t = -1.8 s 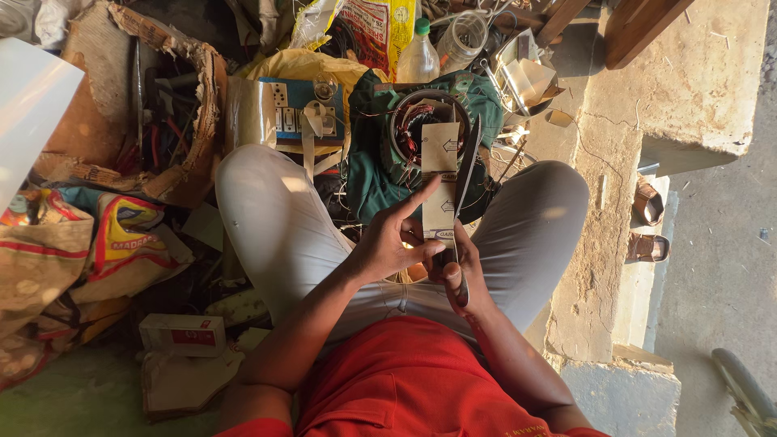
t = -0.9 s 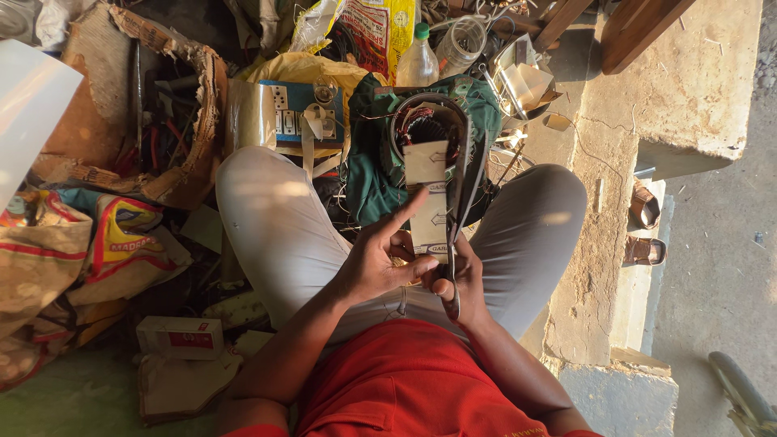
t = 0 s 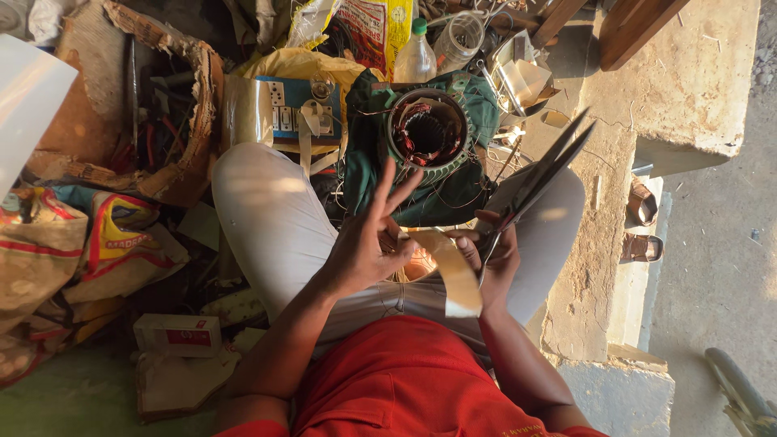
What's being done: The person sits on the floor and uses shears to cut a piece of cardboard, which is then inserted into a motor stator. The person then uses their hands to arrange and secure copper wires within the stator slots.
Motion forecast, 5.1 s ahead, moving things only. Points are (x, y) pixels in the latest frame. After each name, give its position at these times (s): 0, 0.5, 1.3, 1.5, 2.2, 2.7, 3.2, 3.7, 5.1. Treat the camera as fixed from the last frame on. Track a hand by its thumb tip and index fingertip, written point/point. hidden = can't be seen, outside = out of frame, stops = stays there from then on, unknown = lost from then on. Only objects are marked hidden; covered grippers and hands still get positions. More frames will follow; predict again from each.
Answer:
large metal shears: (507, 216) (458, 218) (479, 210) (483, 208) (490, 212) (466, 218) (496, 207) (479, 212) (430, 246)
printed cardboard strip: (449, 261) (418, 237) (415, 245) (435, 239) (441, 223) (440, 224) (406, 181) (417, 211) (374, 156)
left hand: (417, 248)/(383, 156) (407, 224)/(400, 164) (417, 221)/(414, 211) (430, 235)/(431, 220) (402, 220)/(432, 173) (425, 235)/(404, 220) (416, 219)/(402, 157) (420, 222)/(422, 187) (403, 211)/(342, 107)
right hand: (458, 237)/(480, 213) (411, 260)/(442, 225) (433, 252)/(458, 220) (431, 244)/(460, 223) (444, 252)/(454, 223) (442, 266)/(435, 232) (443, 243)/(468, 207) (425, 243)/(451, 211) (440, 311)/(416, 233)

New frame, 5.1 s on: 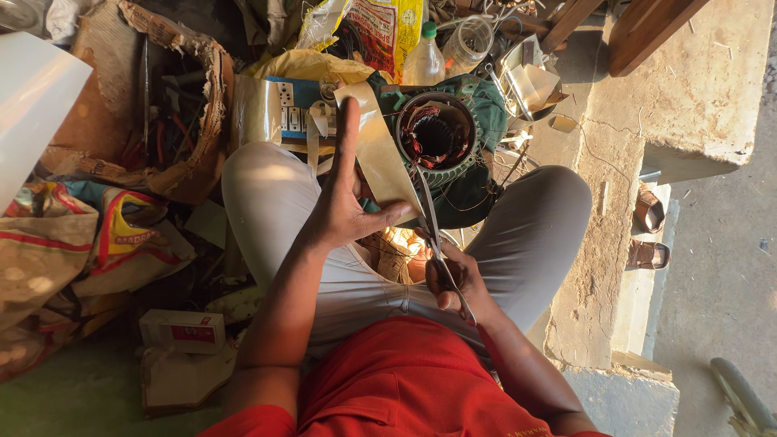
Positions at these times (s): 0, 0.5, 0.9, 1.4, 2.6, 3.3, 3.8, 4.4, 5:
large metal shears: (435, 243) (431, 245) (430, 243) (430, 244) (430, 248) (438, 246) (439, 247) (449, 243) (464, 234)
printed cardboard strip: (380, 152) (383, 152) (383, 151) (390, 156) (405, 175) (420, 194) (420, 196) (430, 218) (426, 228)
left hand: (409, 207)/(348, 103) (409, 212)/(356, 106) (408, 210)/(359, 105) (412, 217)/(369, 108) (425, 232)/(388, 126) (435, 254)/(407, 151) (436, 255)/(408, 153) (440, 273)/(421, 171) (429, 298)/(423, 183)
right hand: (445, 307)/(420, 231) (445, 307)/(415, 232) (439, 306)/(416, 236) (446, 303)/(411, 231) (448, 308)/(409, 250) (457, 309)/(415, 258) (456, 309)/(414, 256) (469, 302)/(417, 242) (452, 298)/(450, 222)

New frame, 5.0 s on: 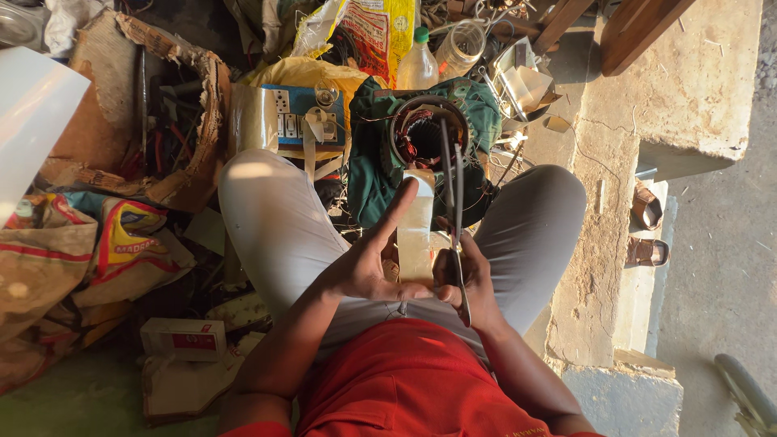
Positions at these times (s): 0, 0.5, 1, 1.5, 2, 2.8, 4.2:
large metal shears: (455, 233) (449, 228) (456, 227) (424, 245) (426, 245) (480, 222) (476, 223)
printed cardboard strip: (415, 228) (417, 252) (405, 242) (341, 190) (351, 194) (417, 233) (425, 224)
left hand: (421, 297)/(410, 184) (412, 305)/(422, 205) (405, 297)/(400, 193) (395, 227)/(289, 168) (401, 234)/(300, 166) (411, 290)/(409, 196) (418, 238)/(411, 186)
right hand: (444, 296)/(442, 222) (464, 297)/(427, 233) (457, 296)/(439, 216) (424, 329)/(416, 233) (432, 331)/(421, 233) (442, 266)/(470, 207) (430, 249)/(464, 213)

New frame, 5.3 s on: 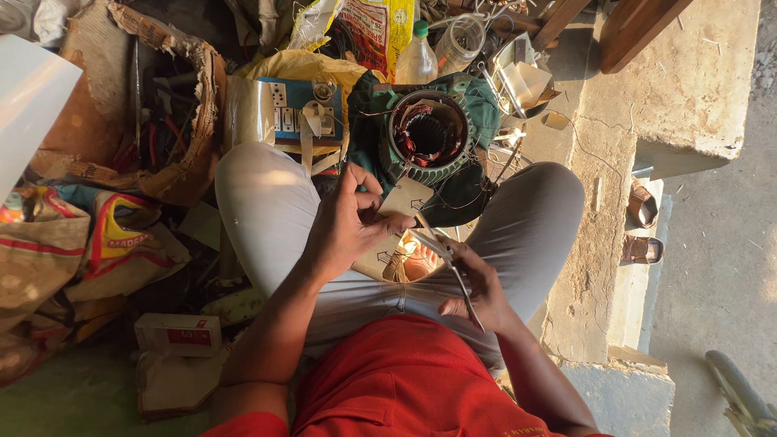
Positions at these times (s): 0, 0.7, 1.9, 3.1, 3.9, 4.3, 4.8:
large metal shears: (443, 255) (424, 246) (417, 252) (411, 245) stops
printed cardboard strip: (392, 225) (378, 236) (386, 223) (383, 222) (385, 220) (394, 220) (398, 220)
left hand: (410, 220)/(377, 193) (399, 242)/(386, 222) (384, 239)/(379, 213) (376, 225)/(361, 198) (378, 224)/(362, 202) (387, 227)/(367, 205) (382, 249)/(378, 211)
right hand: (444, 316)/(442, 242) (423, 308)/(423, 246) (415, 312)/(412, 246) stops

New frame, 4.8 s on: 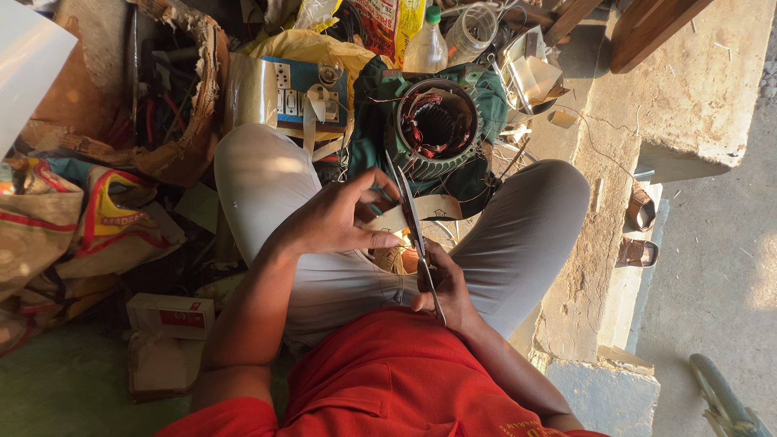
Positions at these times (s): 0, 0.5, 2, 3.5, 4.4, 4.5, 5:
printed cardboard strip: (407, 214) (423, 201) (428, 183) (446, 196) (421, 189) (424, 202) (455, 208)
left hand: (390, 242)/(387, 203) (396, 207)/(391, 209) (404, 209)/(374, 188) (407, 214)/(399, 191) (381, 202)/(372, 184) (385, 204)/(377, 188) (403, 211)/(403, 198)
right hand: (416, 308)/(415, 237) (415, 310)/(416, 236) (416, 299)/(416, 243) (419, 299)/(418, 236) (398, 306)/(411, 240) (400, 310)/(413, 243) (413, 297)/(413, 239)

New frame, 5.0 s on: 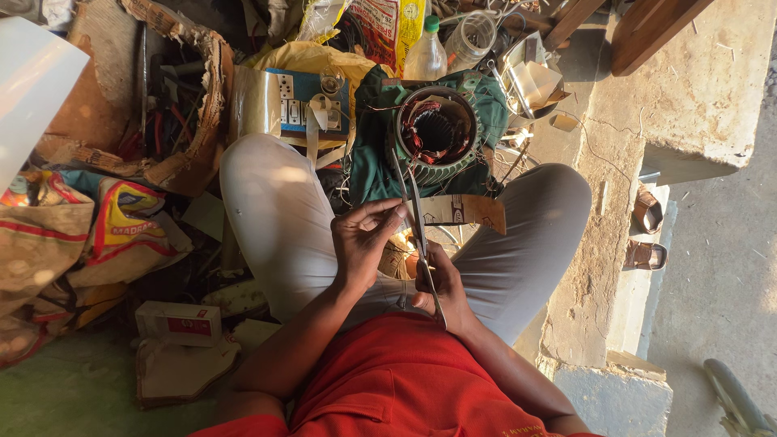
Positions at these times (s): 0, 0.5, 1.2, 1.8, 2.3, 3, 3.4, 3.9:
large metal shears: (421, 239) (418, 235) (660, 248) hidden hidden hidden hidden hidden
printed cardboard strip: (452, 210) (448, 209) (362, 184) (373, 173) (391, 173) (443, 123) (439, 129) (452, 169)
left hand: (401, 214)/(400, 201) (399, 210)/(399, 199) (330, 143)/(308, 128) (369, 127)/(364, 113) (379, 140)/(374, 112) (430, 143)/(416, 114) (437, 170)/(415, 177) (451, 199)/(448, 172)
right hand: (412, 299)/(412, 242) (415, 302)/(410, 246) (602, 249)/(646, 256) (515, 256)/(521, 262) (628, 235)/(621, 246) (464, 128)/(468, 116) (454, 135)/(498, 88) (454, 160)/(450, 138)

